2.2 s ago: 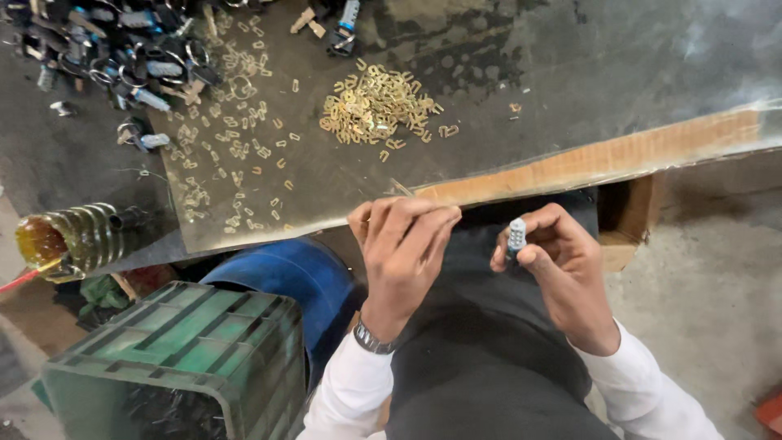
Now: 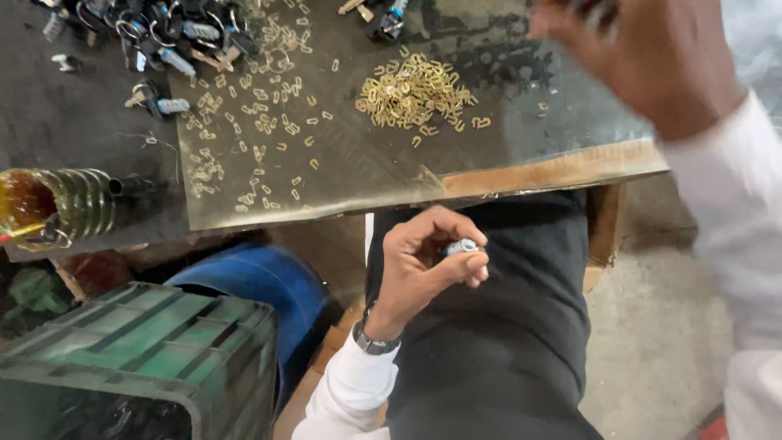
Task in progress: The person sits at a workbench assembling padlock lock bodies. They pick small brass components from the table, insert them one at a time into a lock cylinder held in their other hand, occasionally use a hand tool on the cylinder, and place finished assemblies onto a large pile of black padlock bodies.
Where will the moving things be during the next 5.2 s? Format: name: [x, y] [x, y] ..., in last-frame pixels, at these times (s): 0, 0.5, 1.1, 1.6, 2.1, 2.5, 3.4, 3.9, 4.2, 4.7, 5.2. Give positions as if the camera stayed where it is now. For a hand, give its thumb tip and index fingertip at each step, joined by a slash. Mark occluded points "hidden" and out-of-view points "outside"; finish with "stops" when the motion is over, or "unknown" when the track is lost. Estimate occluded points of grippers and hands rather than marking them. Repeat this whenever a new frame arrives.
silver lock cylinder with key: [461, 249] [485, 234] [467, 227] [503, 246] [533, 248] [542, 277] hidden hidden hidden hidden hidden
black tubular lock body: hidden hidden [691, 52] [634, 220] [571, 250] [577, 276] hidden hidden hidden hidden hidden
left hand: [479, 253]/[476, 238] [491, 243]/[505, 235] [452, 232]/[491, 206] [486, 255]/[504, 273] [524, 257]/[522, 255] [524, 282]/[525, 276] [501, 229]/[508, 205] [434, 178]/[428, 168] [441, 98]/[429, 78] [413, 91]/[393, 62] [424, 288]/[418, 274]

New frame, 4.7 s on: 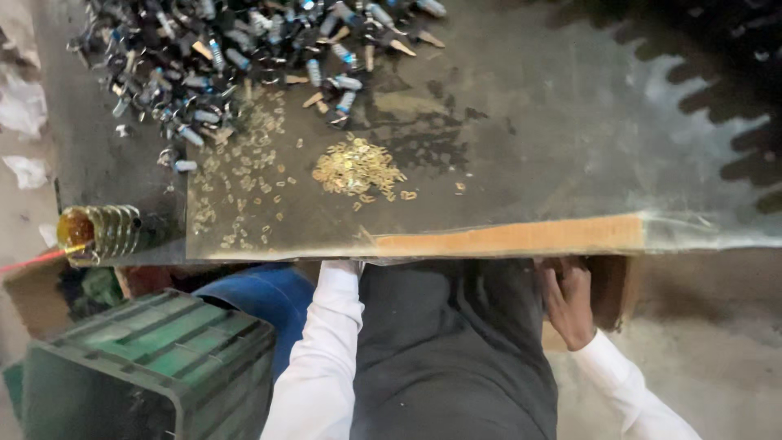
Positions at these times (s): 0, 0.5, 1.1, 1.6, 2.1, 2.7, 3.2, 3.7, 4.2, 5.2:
silver lock cylinder with key: [345, 104] [345, 104] [353, 106] [450, 218] [530, 272] [489, 270] [462, 269] [448, 272] [419, 264] [466, 271]
left hand: [384, 159]/[369, 135] [369, 335]/[370, 320] [358, 124]/[341, 109] [416, 220]/[415, 191] [411, 226]/[403, 190] [427, 271]/[419, 262] [436, 258]/[433, 246] [432, 268]/[441, 247] [422, 271]/[423, 255] [454, 268]/[480, 256]
right hand: [540, 251]/[537, 243] [557, 283]/[548, 287] [466, 242]/[462, 256] [442, 223]/[439, 194] [531, 286]/[508, 260] [485, 283]/[483, 263] [461, 287]/[465, 275] [446, 294]/[457, 281] outside [668, 316]/[642, 294]

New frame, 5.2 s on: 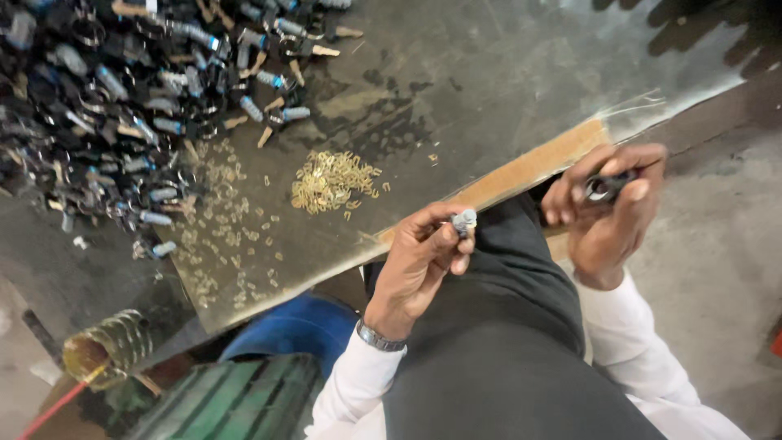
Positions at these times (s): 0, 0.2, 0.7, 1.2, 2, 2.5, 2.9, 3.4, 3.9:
silver lock cylinder with key: [463, 222] [477, 216] [499, 217] [520, 243] hidden hidden hidden hidden hidden
black tubular lock body: [607, 187] [546, 219] [526, 222] [548, 240] hidden hidden hidden hidden hidden
silver lock cylinder with key: [293, 114] [293, 114] [293, 114] [293, 114] [293, 114] [301, 108] [475, 193] [486, 197] [479, 206]
left hand: [453, 225]/[469, 205] [465, 227]/[478, 219] [481, 227]/[486, 217] [506, 255]/[505, 242] [327, 204]/[314, 183] [302, 110]/[296, 96] [404, 185]/[387, 161] [425, 235]/[414, 227] [427, 222]/[427, 209]
right hand: [640, 186]/[613, 176] [573, 203]/[568, 200] [544, 199]/[545, 203] [540, 204]/[547, 227] [619, 205]/[605, 190] [467, 220]/[464, 210] [455, 198]/[448, 198] [498, 208]/[468, 203] [483, 220]/[484, 204]

